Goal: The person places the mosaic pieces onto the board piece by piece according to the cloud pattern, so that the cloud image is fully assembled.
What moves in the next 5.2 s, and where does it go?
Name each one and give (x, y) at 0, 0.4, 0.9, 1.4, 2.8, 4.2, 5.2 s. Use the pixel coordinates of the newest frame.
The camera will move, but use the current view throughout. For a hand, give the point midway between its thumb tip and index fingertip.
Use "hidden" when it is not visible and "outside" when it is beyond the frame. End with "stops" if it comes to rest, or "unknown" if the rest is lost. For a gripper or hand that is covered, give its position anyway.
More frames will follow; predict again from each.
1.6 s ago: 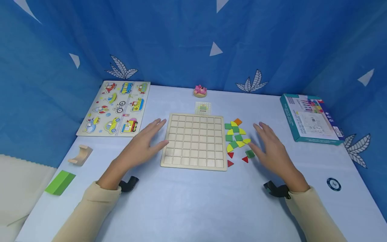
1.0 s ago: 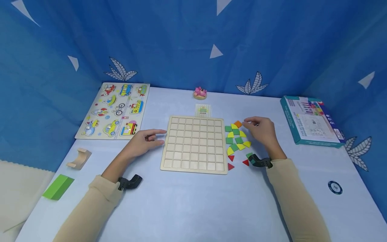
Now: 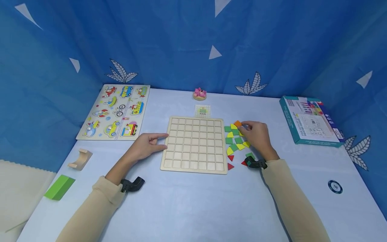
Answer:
orange square tile: (238, 124) (237, 125) (229, 126) (208, 126) (195, 127) stops
right hand: (241, 126) (241, 127) (232, 128) (210, 128) (197, 128) (236, 128) (240, 124)

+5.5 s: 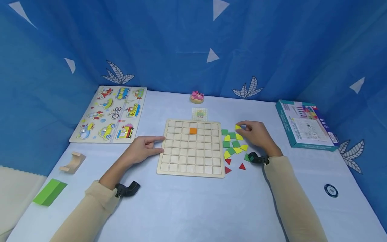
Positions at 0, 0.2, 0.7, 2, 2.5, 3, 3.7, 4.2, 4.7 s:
yellow quarter-circle tile: (238, 127) (238, 127) (223, 128) (200, 131) stops
right hand: (238, 128) (237, 128) (222, 129) (198, 131) (197, 130) (205, 125) (244, 134) (239, 136) (239, 138)

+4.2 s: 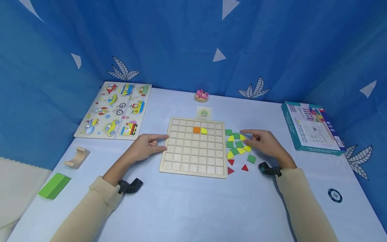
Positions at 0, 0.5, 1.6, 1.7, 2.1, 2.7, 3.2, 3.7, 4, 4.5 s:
yellow quarter-circle tile: (242, 138) (243, 138) (223, 138) (220, 138) (213, 138) stops
right hand: (243, 137) (243, 138) (221, 140) (218, 139) (210, 139) (209, 138) (209, 138) (236, 137) (247, 145) (250, 149)

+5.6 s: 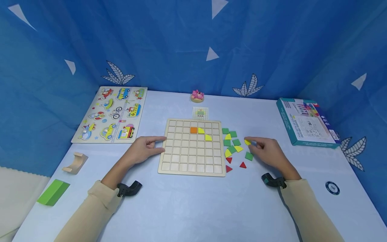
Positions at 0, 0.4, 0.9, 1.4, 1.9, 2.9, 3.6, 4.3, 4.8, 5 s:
yellow quarter-circle tile: (247, 143) (248, 141) (247, 141) (246, 142) (242, 142) (209, 144) stops
right hand: (249, 143) (250, 142) (251, 142) (246, 144) (242, 144) (206, 147) (207, 146) (234, 134) (242, 147) (240, 151)

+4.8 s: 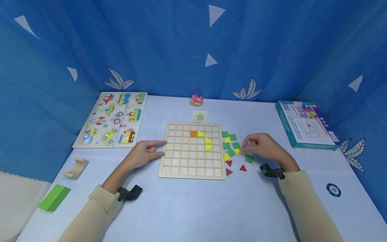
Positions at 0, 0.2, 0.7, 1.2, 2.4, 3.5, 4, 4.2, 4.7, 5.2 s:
yellow quarter-circle tile: (238, 151) (238, 151) (237, 151) (238, 154) (212, 143) (186, 134) stops
right hand: (242, 150) (239, 153) (239, 154) (237, 157) (210, 146) (184, 137) (185, 136) (184, 136) (186, 130) (216, 125)

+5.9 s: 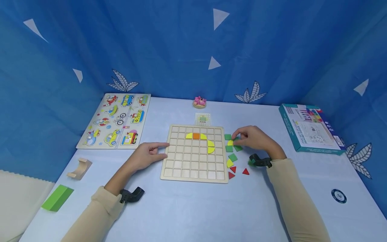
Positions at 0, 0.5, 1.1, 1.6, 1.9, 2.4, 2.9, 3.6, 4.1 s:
yellow quarter-circle tile: (230, 143) (230, 143) (230, 143) (231, 143) (230, 143) (216, 143) (195, 145) (181, 143) (181, 142)
right hand: (233, 142) (232, 144) (233, 145) (234, 145) (233, 146) (219, 146) (197, 147) (184, 144) (182, 143)

